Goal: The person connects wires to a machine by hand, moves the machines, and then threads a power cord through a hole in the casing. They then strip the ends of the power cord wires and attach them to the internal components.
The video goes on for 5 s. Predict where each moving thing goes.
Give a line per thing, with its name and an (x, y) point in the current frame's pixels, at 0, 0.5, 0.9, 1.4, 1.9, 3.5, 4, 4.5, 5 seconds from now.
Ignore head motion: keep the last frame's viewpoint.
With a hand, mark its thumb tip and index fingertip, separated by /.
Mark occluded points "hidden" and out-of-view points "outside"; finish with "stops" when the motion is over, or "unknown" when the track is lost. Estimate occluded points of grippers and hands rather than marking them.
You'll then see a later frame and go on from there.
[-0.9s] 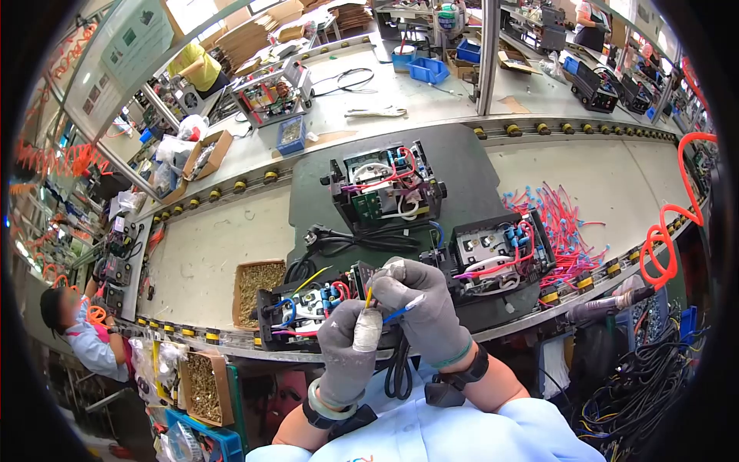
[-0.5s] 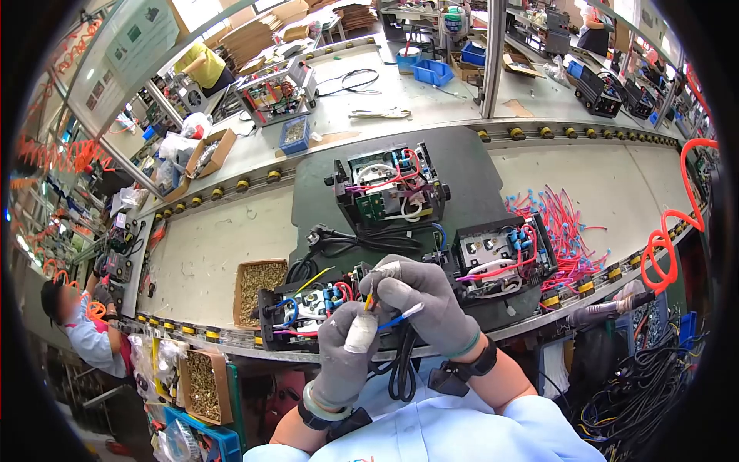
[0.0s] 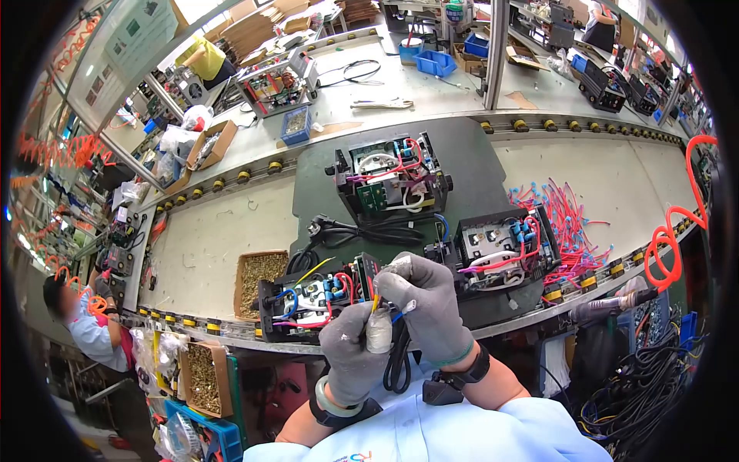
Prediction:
black power cord with colored wire ends: (398, 352) (399, 353) (401, 354) (398, 354) (377, 336) (293, 341) (393, 227) (445, 238) (441, 231)
bundled black power cord: (363, 232) (363, 232) (363, 232) (363, 232) (355, 231) (325, 196) stops
left hand: (384, 312)/(382, 310) (374, 308)/(375, 311) (385, 314)/(385, 312) (386, 318)/(387, 315) (325, 358)/(319, 320) (94, 291)/(124, 307) (357, 258)/(370, 238) (429, 279)/(440, 263) (428, 265)/(436, 261)
right hand: (383, 279)/(383, 288) (387, 280)/(361, 285) (388, 285)/(384, 284) (388, 277)/(379, 290) (400, 239)/(406, 229) (359, 331)/(335, 293) (413, 225)/(397, 191) (437, 266)/(428, 241) (436, 261)/(435, 241)

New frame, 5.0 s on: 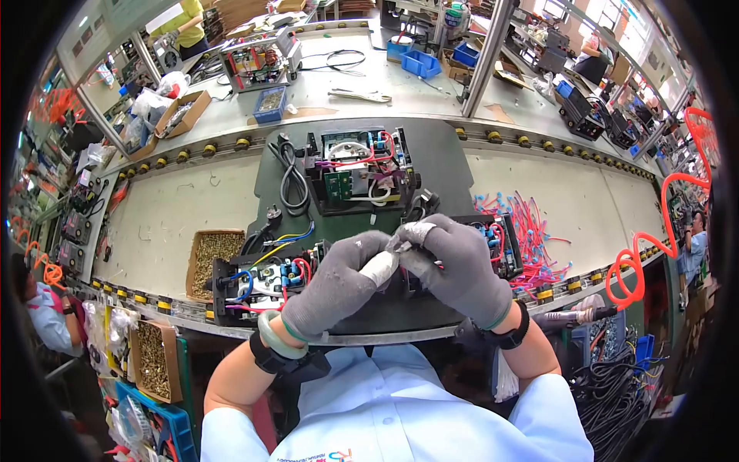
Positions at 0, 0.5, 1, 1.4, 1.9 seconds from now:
black power cord with colored wire ends: (411, 225) (406, 226) (402, 220) (400, 227) (381, 220)
left hand: (394, 259)/(402, 256) (386, 240)/(397, 239) (386, 244)/(390, 232) (388, 218)/(387, 213) (362, 219)/(364, 217)
right hand: (403, 255)/(403, 235) (393, 250)/(390, 224) (396, 243)/(399, 229) (409, 298)/(403, 238) (395, 271)/(406, 225)

